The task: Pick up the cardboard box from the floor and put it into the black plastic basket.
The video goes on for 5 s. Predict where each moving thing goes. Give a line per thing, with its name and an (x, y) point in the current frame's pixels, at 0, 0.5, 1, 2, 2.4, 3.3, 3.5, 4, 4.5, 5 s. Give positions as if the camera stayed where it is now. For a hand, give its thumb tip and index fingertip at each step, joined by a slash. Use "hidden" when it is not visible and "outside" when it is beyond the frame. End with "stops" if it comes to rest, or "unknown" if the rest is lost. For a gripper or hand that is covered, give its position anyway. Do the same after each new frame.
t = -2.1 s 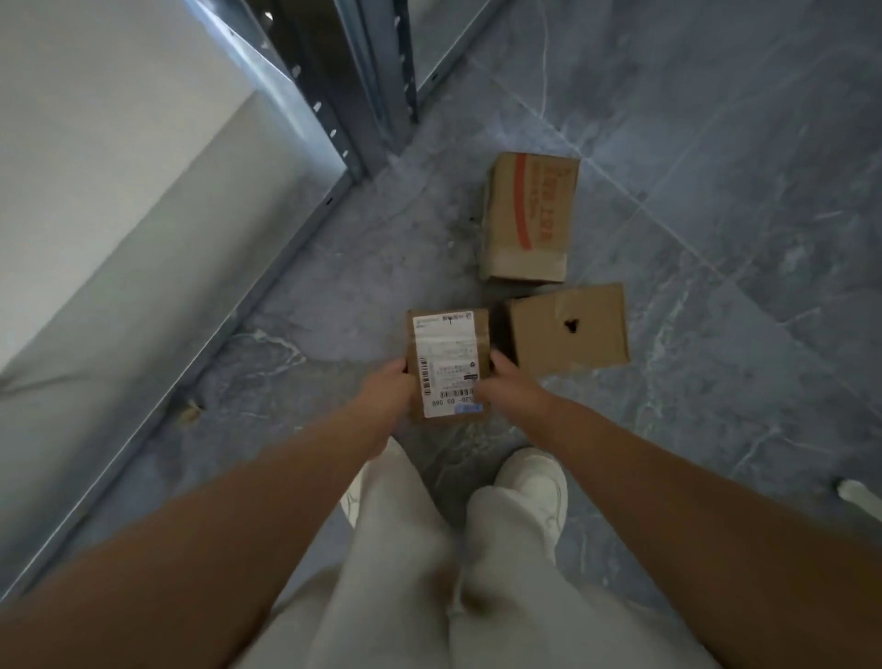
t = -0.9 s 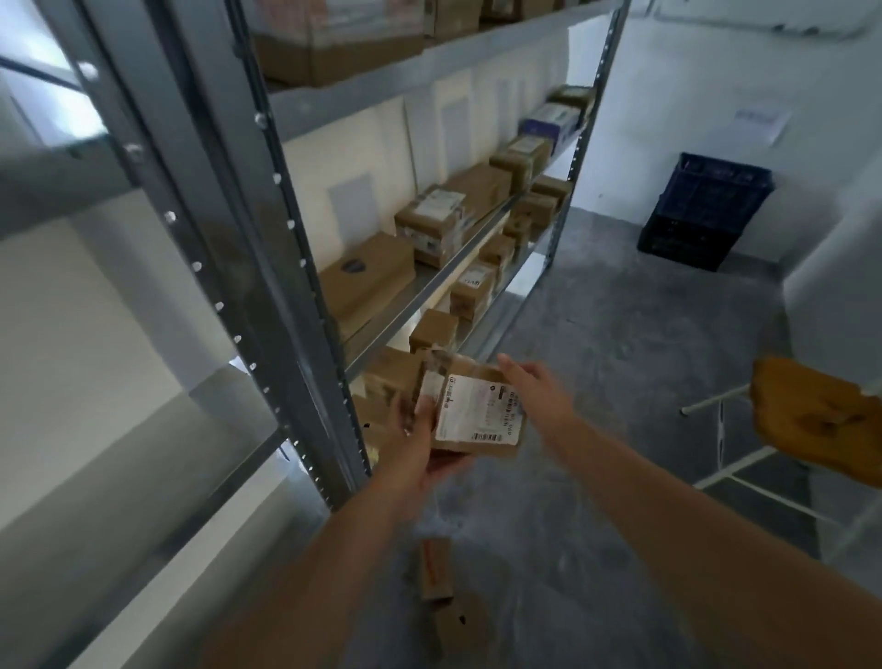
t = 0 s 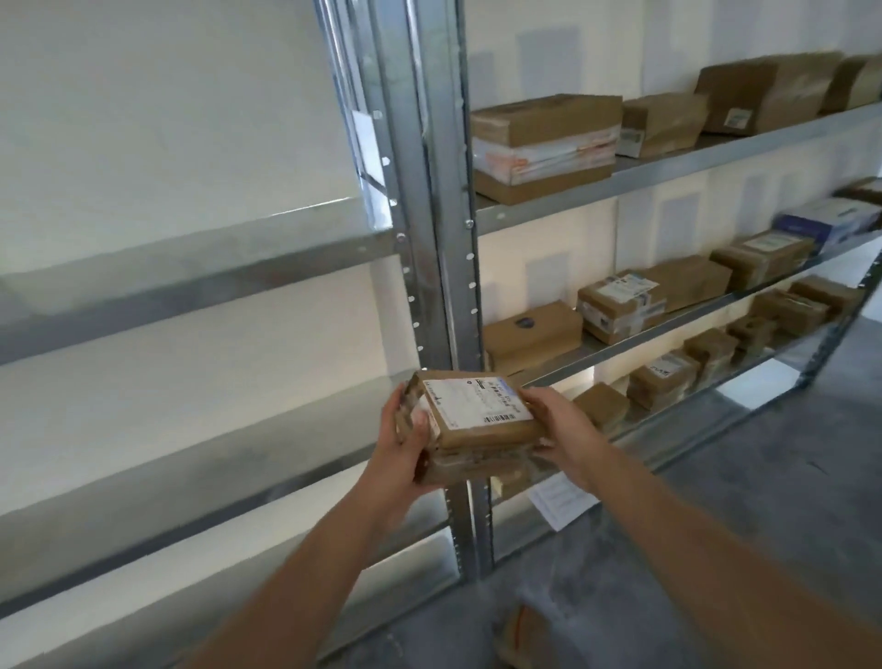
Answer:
small cardboard box with white and blue label: (471, 423) (190, 499) outside hidden hidden hidden hidden outside outside outside
left hand: (425, 408)/(410, 384) (96, 509)/(191, 482) outside unknown
right hand: (525, 392)/(505, 404) (279, 451)/(264, 403) outside outside outside unknown

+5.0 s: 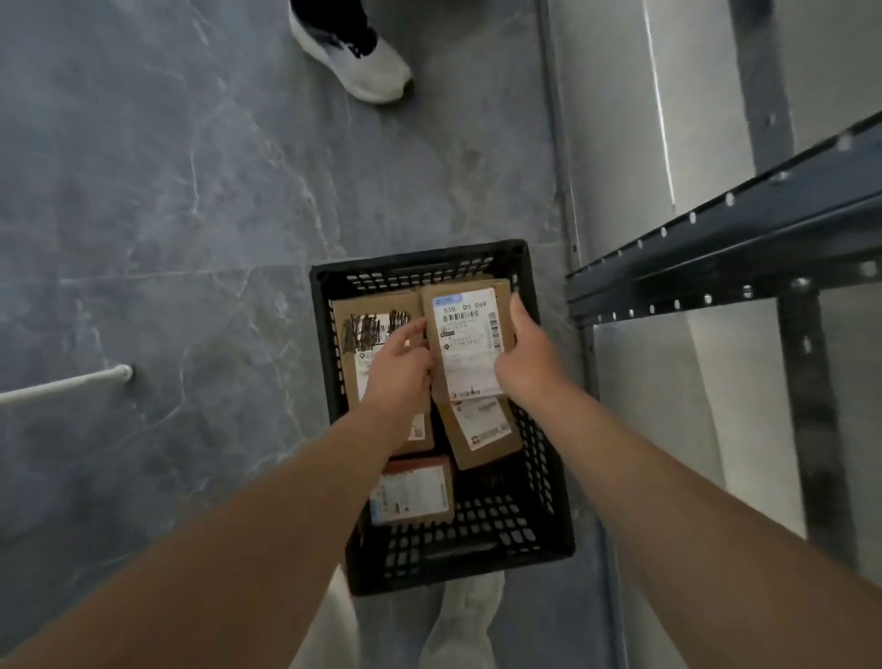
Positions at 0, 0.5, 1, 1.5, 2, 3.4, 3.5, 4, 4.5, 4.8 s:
small cardboard box with white and blue label: (470, 339) (475, 314) (527, 302) hidden hidden hidden hidden hidden hidden hidden
left hand: (427, 367)/(427, 328) (461, 333)/(454, 304) (531, 237)/(512, 173) unknown
right hand: (506, 355)/(520, 286) (476, 352)/(515, 288) (611, 254)/(650, 163) unknown

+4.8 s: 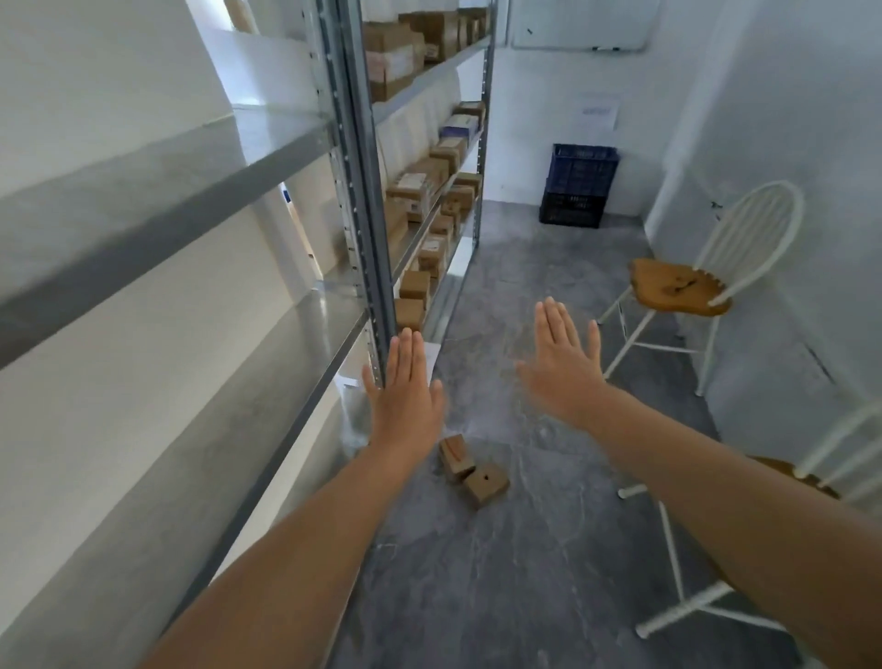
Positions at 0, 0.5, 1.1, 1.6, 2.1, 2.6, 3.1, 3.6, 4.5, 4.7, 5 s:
cardboard box with black mark and white label: (485, 484) (485, 484) (485, 484) (485, 484) (485, 484) (485, 484) (485, 484) (489, 483) (480, 252) (481, 203) (468, 194)
left hand: (432, 373)/(410, 330) (494, 336)/(476, 297) (520, 330)/(499, 302) (497, 318)/(474, 297) (475, 321)/(453, 308) (478, 392)/(460, 390) (476, 471)/(478, 466) (486, 495)/(473, 492) (468, 258)/(457, 257) (470, 218)/(459, 210) (454, 220)/(451, 208)
right hand: (521, 355)/(543, 302) (541, 331)/(562, 291) (566, 321)/(573, 293) (531, 299)/(535, 273) (512, 303)/(516, 282) (518, 368)/(516, 354) (502, 443)/(502, 438) (487, 462)/(496, 466) (498, 241)/(492, 236) (501, 197)/(490, 185) (479, 171)/(475, 173)

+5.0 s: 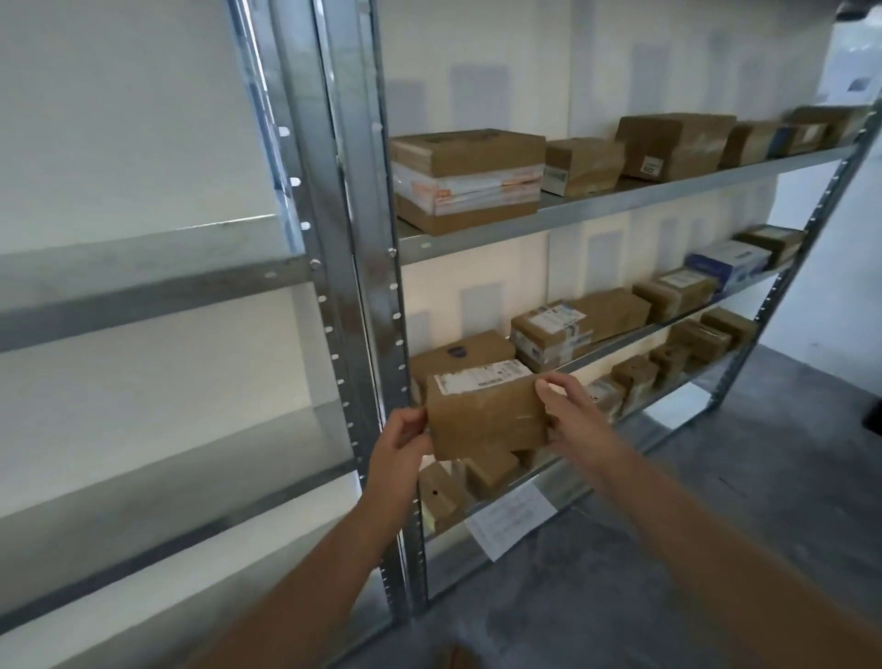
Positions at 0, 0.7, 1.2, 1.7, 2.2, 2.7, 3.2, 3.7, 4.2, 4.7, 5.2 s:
cardboard box with black mark and white label: (485, 410) (192, 493) outside hidden hidden hidden hidden hidden hidden hidden hidden
left hand: (433, 439)/(437, 419) (163, 548)/(131, 489) outside unknown
right hand: (536, 380)/(528, 379) (258, 499)/(263, 422) outside outside unknown

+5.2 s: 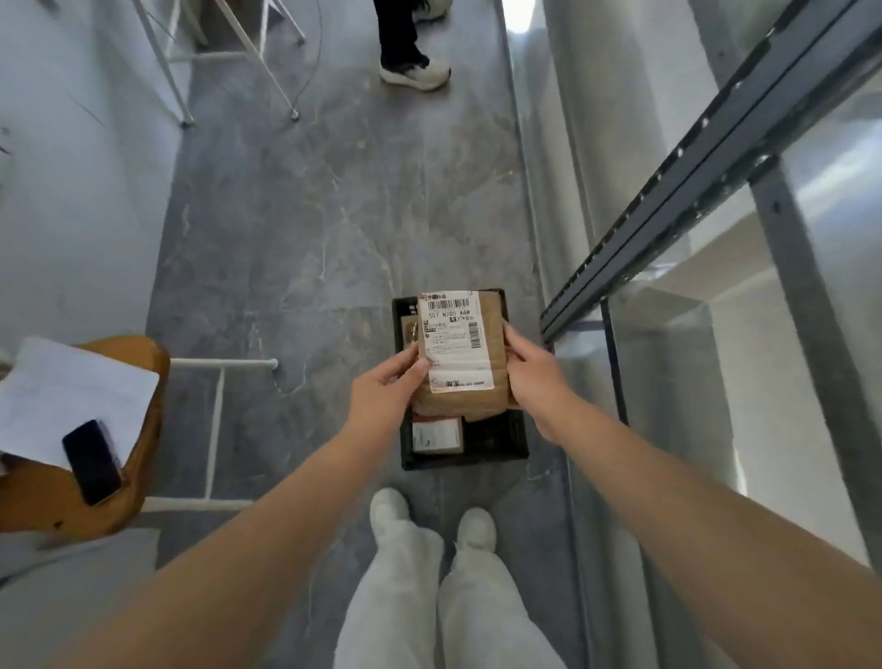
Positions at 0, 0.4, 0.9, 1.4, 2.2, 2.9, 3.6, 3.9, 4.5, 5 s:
cardboard box with black mark and white label: (462, 353) (440, 405) (426, 404) (423, 398) (423, 398) hidden hidden hidden hidden hidden
left hand: (425, 365)/(418, 347) (422, 429)/(427, 413) (422, 422)/(422, 413) (431, 413)/(426, 395) outside unknown
right hand: (495, 354)/(489, 320) (462, 418)/(466, 389) (445, 419)/(448, 393) (448, 389)/(458, 392) unknown

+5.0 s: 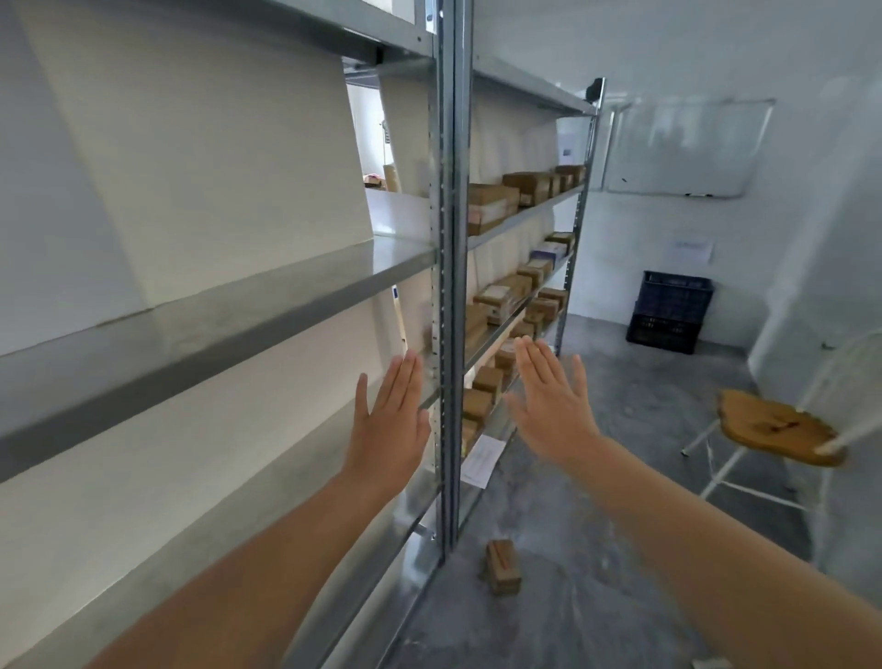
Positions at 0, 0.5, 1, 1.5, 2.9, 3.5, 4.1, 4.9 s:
cardboard box with red stripe and print: (502, 566) (502, 566) (502, 566) (502, 566) (502, 566) (508, 560) (543, 380) (557, 265)
left hand: (421, 405)/(413, 356) (462, 376)/(456, 339) (505, 355)/(496, 323) (532, 384)/(523, 361) (500, 504)/(499, 508) (499, 540)/(505, 544) (526, 362)/(535, 368) (553, 254)/(547, 259)
right hand: (508, 386)/(522, 337) (530, 367)/(543, 330) (552, 336)/(565, 311) (577, 379)/(584, 363) (538, 505)/(543, 502) (510, 553)/(507, 556) (557, 357)/(553, 369) (581, 258)/(576, 252)

